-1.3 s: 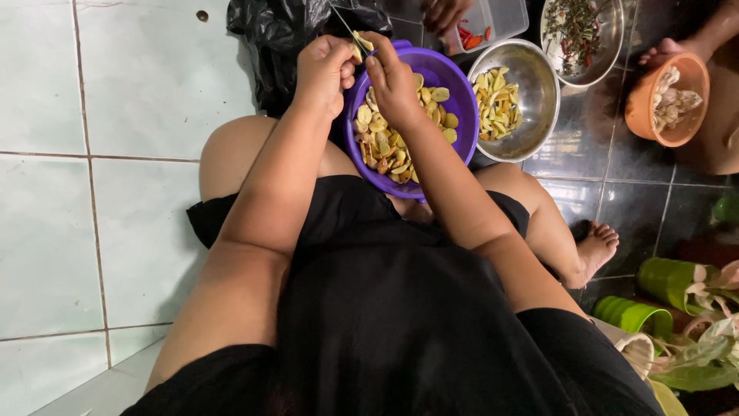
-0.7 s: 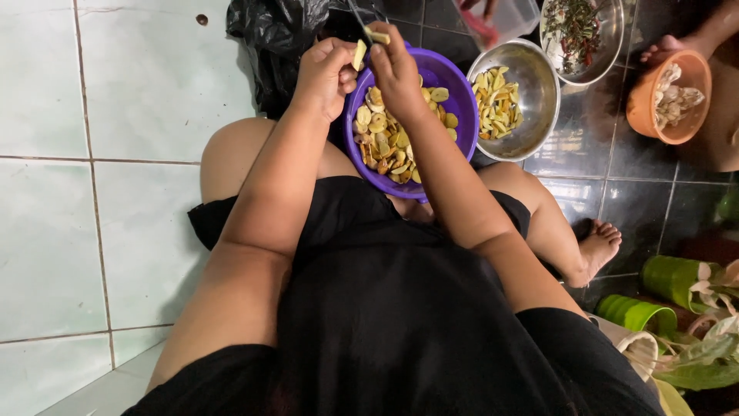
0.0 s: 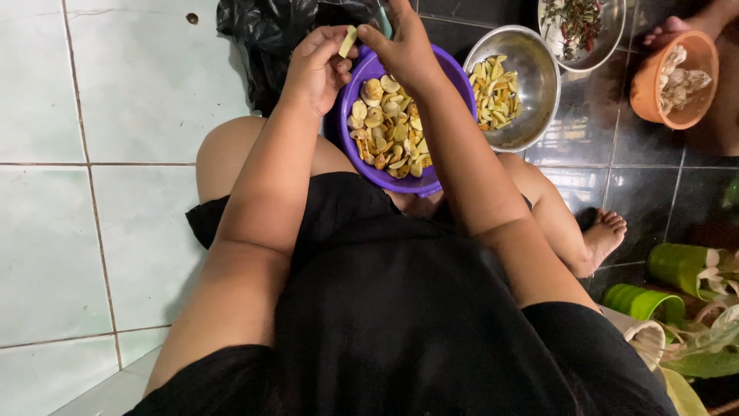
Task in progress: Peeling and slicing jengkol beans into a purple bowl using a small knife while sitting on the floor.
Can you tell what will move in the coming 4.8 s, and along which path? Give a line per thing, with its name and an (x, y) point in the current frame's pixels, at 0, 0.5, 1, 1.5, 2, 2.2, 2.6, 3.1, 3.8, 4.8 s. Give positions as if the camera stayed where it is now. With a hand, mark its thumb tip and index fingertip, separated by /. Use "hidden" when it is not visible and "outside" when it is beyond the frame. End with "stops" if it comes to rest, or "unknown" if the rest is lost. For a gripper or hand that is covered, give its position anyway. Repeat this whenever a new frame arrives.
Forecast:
small knife: (383, 21) (520, 69) (526, 104) (447, 91) (406, 79) (401, 87) (389, 86) (392, 86) (387, 82) (385, 84)
flat yellow jengkol bean: hidden hidden hidden (399, 115) (390, 91) (387, 83) (385, 75) stops
left hand: (338, 37)/(345, 31) (376, 91)/(374, 93) (388, 146)/(404, 138) (395, 121)/(397, 112) (382, 92)/(386, 82) (379, 87)/(382, 80) (376, 81)/(376, 76) (378, 76)/(376, 72) (376, 80)/(379, 77) (376, 79)/(379, 77)
right hand: (362, 34)/outside (499, 66)/(525, 39) (515, 102)/(526, 87) (454, 113)/(441, 101) (419, 104)/(411, 89) (409, 113)/(402, 89) (405, 113)/(399, 81) stops

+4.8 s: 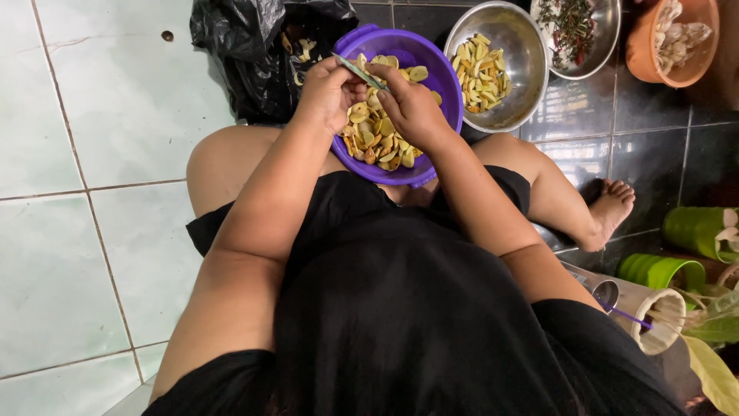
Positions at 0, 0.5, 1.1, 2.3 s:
small knife: (360, 73) (362, 74) (361, 56) (354, 55)
right hand: (383, 98)/(374, 68) (380, 100)/(375, 57) (379, 78)/(371, 54) (371, 78)/(366, 50)

